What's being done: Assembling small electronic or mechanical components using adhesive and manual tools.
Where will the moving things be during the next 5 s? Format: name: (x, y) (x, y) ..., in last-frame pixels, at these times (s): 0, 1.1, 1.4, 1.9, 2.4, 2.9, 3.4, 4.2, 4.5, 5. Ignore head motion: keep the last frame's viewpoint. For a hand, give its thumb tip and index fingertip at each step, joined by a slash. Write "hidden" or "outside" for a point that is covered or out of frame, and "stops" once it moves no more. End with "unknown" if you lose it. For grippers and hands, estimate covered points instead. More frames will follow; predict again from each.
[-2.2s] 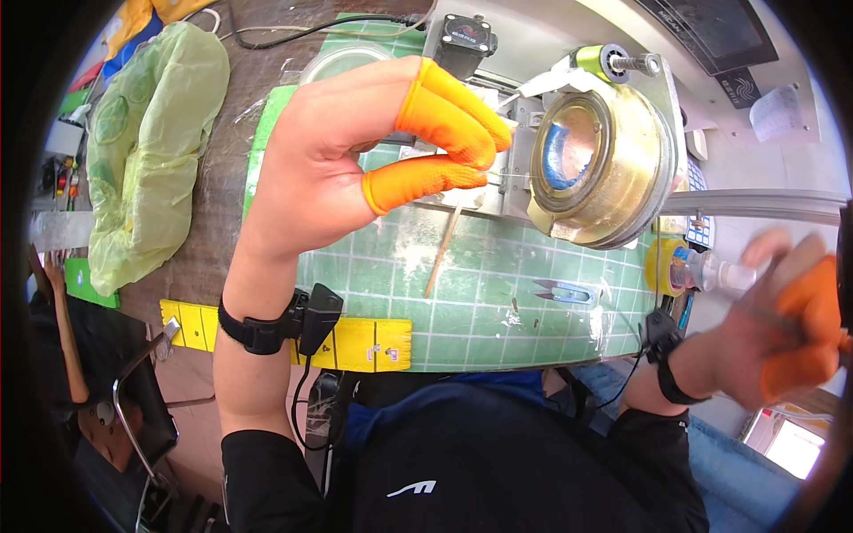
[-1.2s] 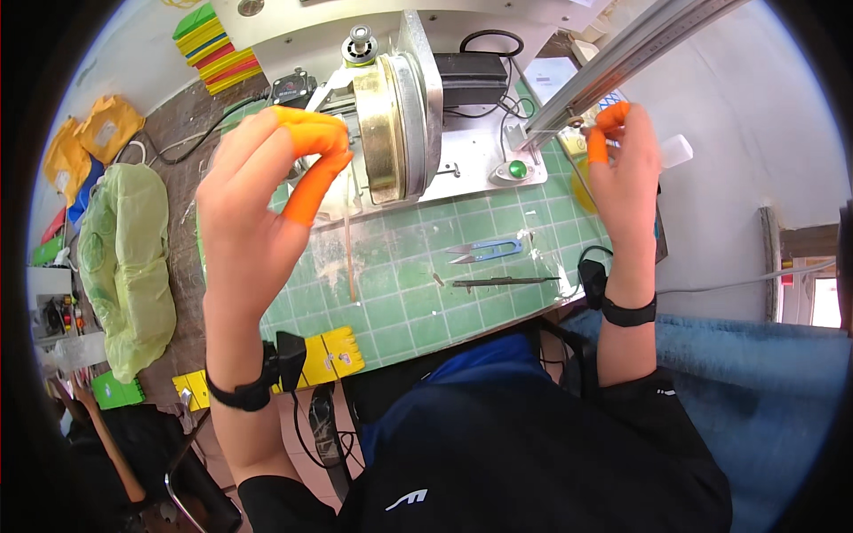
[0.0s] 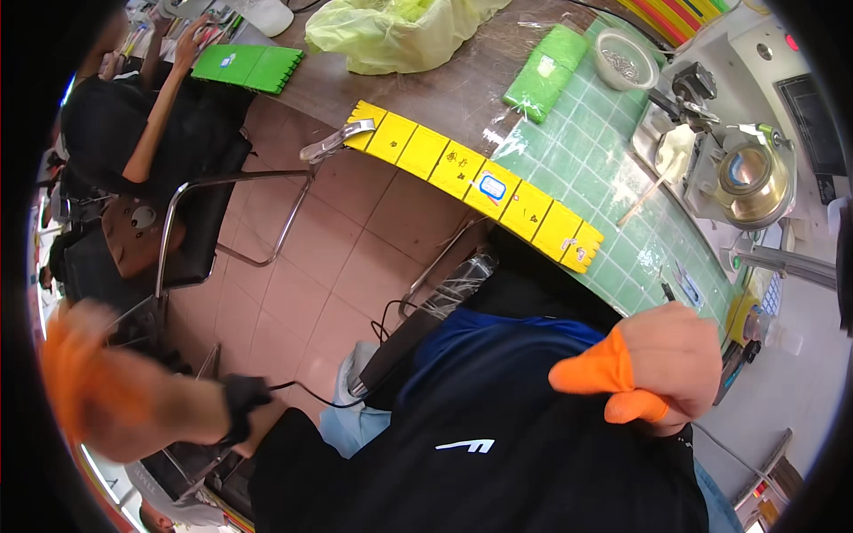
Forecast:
small fishing hook tied with clear line: hidden hidden hidden (669, 283) (662, 286) (656, 289) (660, 289) (667, 288) (670, 294) (664, 309)
left hand: (91, 360)/(89, 320) (617, 338)/(649, 304) (631, 319)/(650, 292) (643, 301)/(651, 267) (633, 299)/(654, 274) (633, 296)/(644, 265) (630, 308)/(648, 283) (647, 296)/(645, 265) (647, 301)/(646, 269) (649, 306)/(649, 280)
right hand: (581, 425)/(591, 379) (634, 320)/(647, 301) (671, 295)/(657, 292) (682, 324)/(691, 271) (647, 293)/(668, 275) (635, 312)/(672, 270) (659, 323)/(667, 293) (709, 319)/(724, 212) (636, 324)/(712, 332) (661, 318)/(714, 380)

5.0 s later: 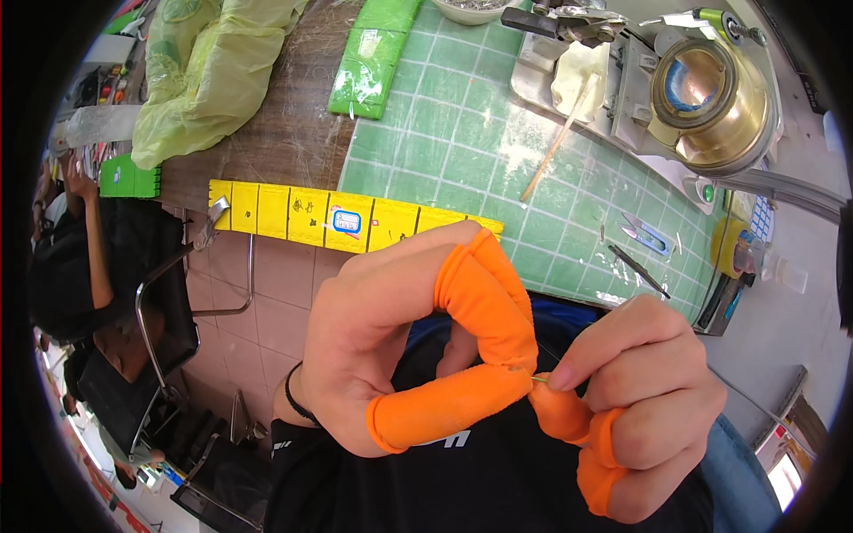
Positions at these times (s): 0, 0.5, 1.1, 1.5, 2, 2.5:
small fishing hook tied with clear line: (538, 378) (536, 387) (533, 390) (537, 400) (543, 414) (561, 391)
left hand: (500, 393)/(494, 359) (499, 403)/(493, 369) (503, 404)/(493, 375) (505, 406)/(501, 381) (511, 421)/(503, 388) (532, 394)/(526, 371)
right hand: (549, 375)/(634, 448) (563, 369)/(631, 451) (568, 371)/(626, 452) (564, 386)/(614, 461) (569, 426)/(650, 459) (538, 416)/(612, 399)

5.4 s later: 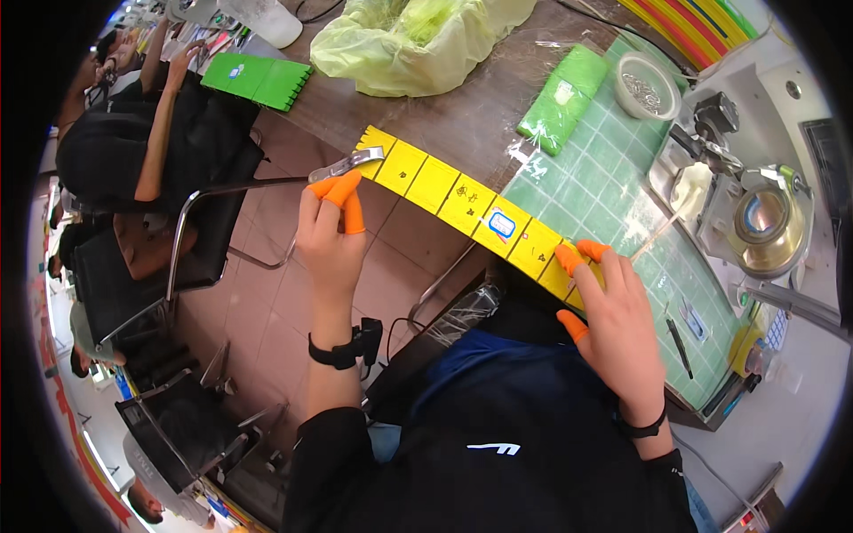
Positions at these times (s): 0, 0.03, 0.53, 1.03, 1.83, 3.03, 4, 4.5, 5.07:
left hand: (346, 195)/(350, 179) (351, 191)/(355, 175) (354, 187)/(342, 170) (355, 188)/(354, 174) (686, 136)/(715, 113) (633, 79)/(639, 78) (585, 65)/(630, 52) (632, 80)/(649, 78) (634, 86)/(644, 79)
right hand: (575, 314)/(570, 254) (577, 312)/(572, 254) (579, 306)/(571, 254) (577, 308)/(570, 257) (656, 338)/(669, 314) (656, 327)/(665, 313) (637, 313)/(646, 304) (640, 313)/(648, 303) (649, 311)/(656, 296)

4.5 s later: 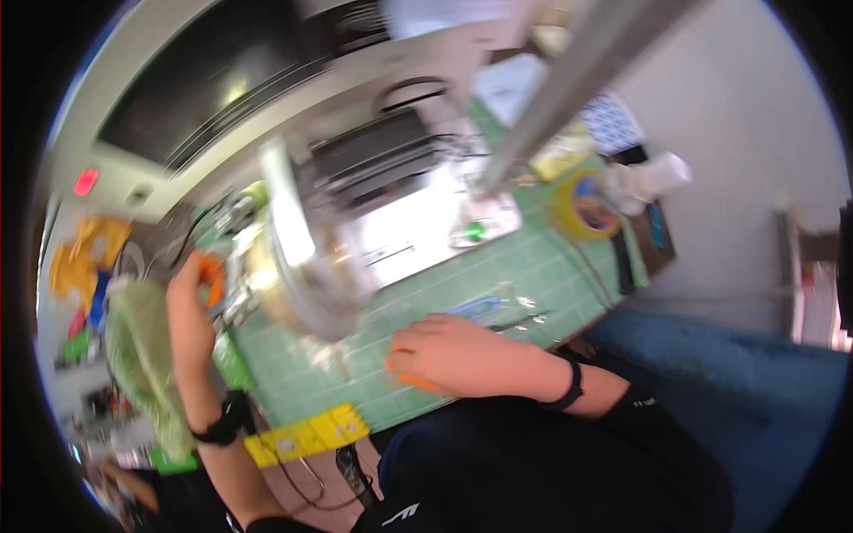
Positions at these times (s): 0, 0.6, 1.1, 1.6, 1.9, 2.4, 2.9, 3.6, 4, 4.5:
left hand: (212, 291)/(213, 270) (224, 274)/(219, 262) (228, 276)/(216, 274) (219, 279)/(218, 266) (206, 292)/(201, 272) (203, 305)/(201, 290) (206, 283)/(200, 276) (205, 283)/(201, 277) (204, 284)/(207, 260) (212, 275)/(207, 260)
right hand: (411, 380)/(405, 369) (400, 387)/(391, 373) (394, 382)/(391, 368) (397, 377)/(393, 362) (392, 380)/(390, 366) (355, 400)/(354, 388) (384, 375)/(385, 362) unknown

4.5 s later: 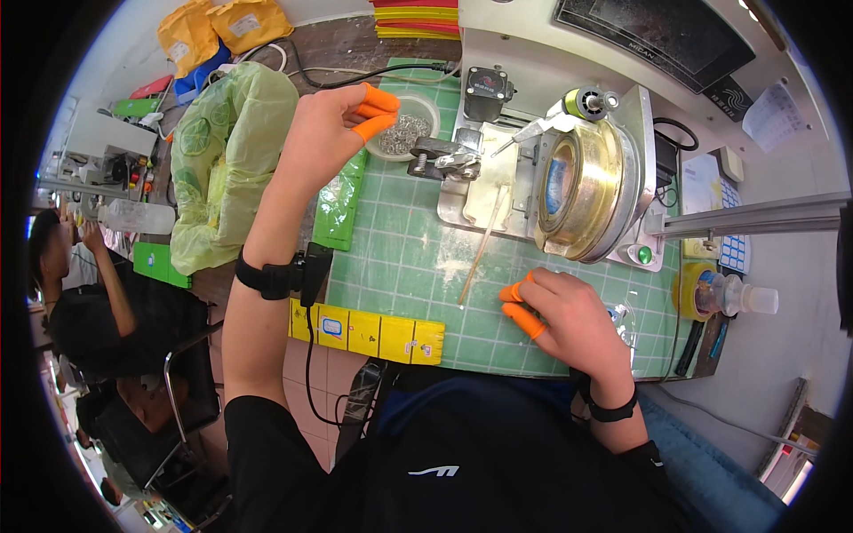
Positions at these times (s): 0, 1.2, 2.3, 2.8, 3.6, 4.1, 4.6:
left hand: (385, 121)/(388, 105) (381, 118)/(386, 105) (426, 417)/(402, 397) (444, 415)/(448, 409) (464, 395)/(461, 385) (453, 374)/(462, 368) (450, 390)/(450, 341)
right hand: (513, 313)/(522, 301) (517, 314)/(524, 301) (489, 364)/(497, 287) (452, 393)/(452, 358) (468, 418)/(486, 374) (465, 379)/(477, 358) (458, 386)/(477, 353)

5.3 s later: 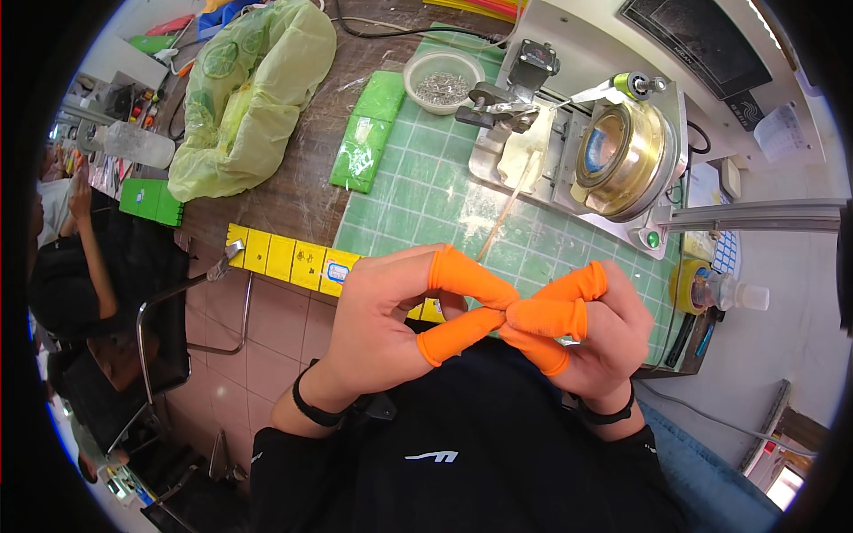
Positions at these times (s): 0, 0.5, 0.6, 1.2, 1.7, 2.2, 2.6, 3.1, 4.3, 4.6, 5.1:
small silver fishing hook: hidden (565, 323) (609, 311) (573, 350) (560, 354) (539, 361) (535, 360) (522, 357) (537, 356) (530, 356) (519, 355)
left hand: (489, 324)/(492, 298) (465, 301)/(493, 262) (399, 245)/(490, 235) (452, 305)/(520, 290) (471, 340)/(517, 315) (477, 358)/(505, 337) (465, 369)/(495, 349) (456, 338)/(467, 343) (426, 288)/(546, 331) (456, 331)/(525, 319) (378, 310)/(515, 293)
right hand: (501, 334)/(519, 303) (557, 326)/(580, 311) (610, 317)/(616, 298) (576, 342)/(583, 315) (577, 350)/(578, 328) (544, 371)/(556, 337) (540, 371)/(558, 333) (526, 365)/(540, 332) (549, 365)/(556, 333) (524, 377)/(532, 340) (532, 364)/(530, 329)

